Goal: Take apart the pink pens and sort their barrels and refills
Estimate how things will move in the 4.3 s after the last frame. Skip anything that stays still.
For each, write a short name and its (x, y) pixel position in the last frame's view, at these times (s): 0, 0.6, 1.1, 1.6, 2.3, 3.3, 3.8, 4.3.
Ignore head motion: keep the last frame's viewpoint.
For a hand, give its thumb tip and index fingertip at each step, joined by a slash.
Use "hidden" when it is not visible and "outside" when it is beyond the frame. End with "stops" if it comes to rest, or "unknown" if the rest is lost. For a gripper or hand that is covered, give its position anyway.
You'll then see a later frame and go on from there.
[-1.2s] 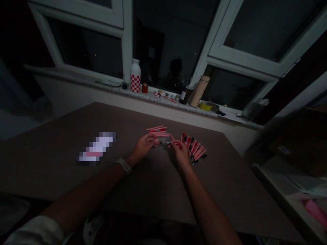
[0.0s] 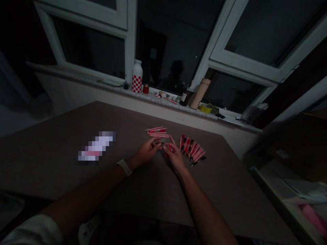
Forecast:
left hand: (160, 145)/(162, 140) (157, 152)/(157, 151) (159, 144)/(161, 143) (160, 144)/(162, 144) (161, 147)/(164, 146) (166, 153)/(167, 153) (161, 142)/(162, 143) (157, 139)/(160, 138)
right hand: (164, 146)/(164, 146) (167, 145)/(168, 145) (166, 146)/(164, 147) (165, 149)/(160, 148) (165, 150)/(162, 147) (164, 154)/(160, 148) (163, 150)/(160, 148) (168, 146)/(165, 143)

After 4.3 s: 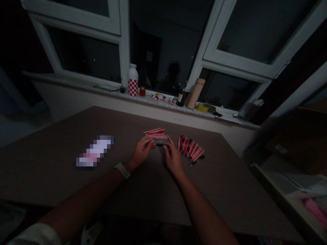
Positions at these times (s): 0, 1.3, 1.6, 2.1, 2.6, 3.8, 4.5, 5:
left hand: (154, 140)/(158, 140) (156, 145)/(160, 143) (151, 137)/(152, 135) (146, 134)/(145, 133) (149, 136)/(148, 136) (155, 148)/(155, 144) (152, 146)/(152, 146) (152, 141)/(155, 140)

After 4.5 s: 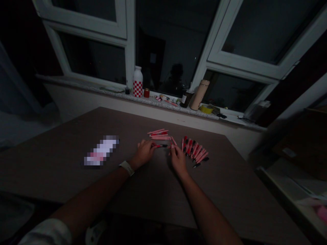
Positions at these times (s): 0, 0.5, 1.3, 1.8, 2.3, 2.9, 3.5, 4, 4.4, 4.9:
red pen: (172, 148) (170, 149) (166, 150) (171, 150) (169, 149) (163, 149) (162, 150) (162, 149) stops
red pen cap: (157, 146) (157, 141) (155, 139) (157, 140) (158, 142) hidden hidden hidden hidden hidden
left hand: (156, 147)/(156, 146) (156, 142)/(159, 140) (157, 139)/(155, 134) (157, 141)/(158, 139) (157, 141)/(158, 141) (161, 144)/(159, 147) (163, 147)/(159, 150) (163, 148)/(162, 149) (164, 147)/(161, 149) (164, 146)/(163, 146)
right hand: (172, 146)/(168, 150) (170, 148)/(167, 149) (166, 151)/(162, 153) (170, 148)/(166, 150) (168, 149)/(164, 151) (164, 154)/(161, 148) (162, 155)/(161, 151) (161, 153)/(161, 152) (163, 151)/(160, 155) (164, 149)/(161, 154)

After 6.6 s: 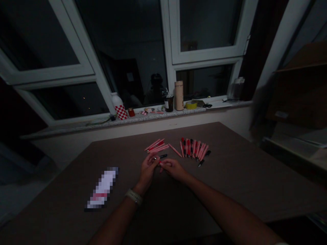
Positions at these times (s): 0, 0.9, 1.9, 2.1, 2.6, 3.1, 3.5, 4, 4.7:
red pen: (159, 161) (162, 162) (167, 163) (166, 157) (168, 156) (154, 147) stops
left hand: (159, 159)/(157, 154) (160, 159)/(157, 153) (156, 156)/(151, 151) (156, 157)/(152, 152) (163, 163)/(163, 160) (150, 150)/(150, 149) (151, 148)/(152, 147) (165, 154)/(166, 152) (160, 149)/(162, 147)
right hand: (160, 164)/(160, 166) (160, 162)/(159, 165) (169, 154)/(160, 158) (175, 148)/(164, 154) (181, 144)/(171, 150) (177, 146)/(171, 150) (175, 148)/(169, 153) (171, 153)/(170, 159) (165, 161)/(166, 169)

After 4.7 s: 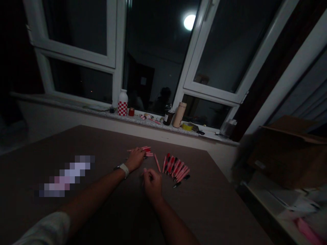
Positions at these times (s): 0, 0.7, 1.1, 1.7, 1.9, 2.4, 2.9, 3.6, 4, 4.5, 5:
pink pen barrel: (157, 163) (157, 158) (154, 159) (142, 167) (141, 168) (140, 167) (144, 165) stops
left hand: (144, 157)/(146, 156) (156, 161)/(153, 162) (149, 163)/(149, 164) (143, 170)/(144, 170) (142, 169)/(144, 172) (140, 165)/(139, 175) (141, 168)/(140, 170) (140, 165)/(139, 167) (141, 167)/(140, 167) (140, 166)/(139, 168) (141, 166)/(139, 171)
right hand: (144, 169)/(142, 178) (147, 168)/(145, 177) (152, 163)/(155, 163) (154, 164)/(151, 173) (151, 166)/(150, 174) (148, 166)/(149, 168) (155, 164)/(154, 170) stops

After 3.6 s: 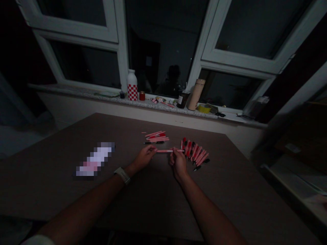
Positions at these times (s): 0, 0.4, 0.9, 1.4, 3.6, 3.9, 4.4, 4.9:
pink pen barrel: (173, 151) (174, 151) (174, 150) (173, 151) (183, 154) stops

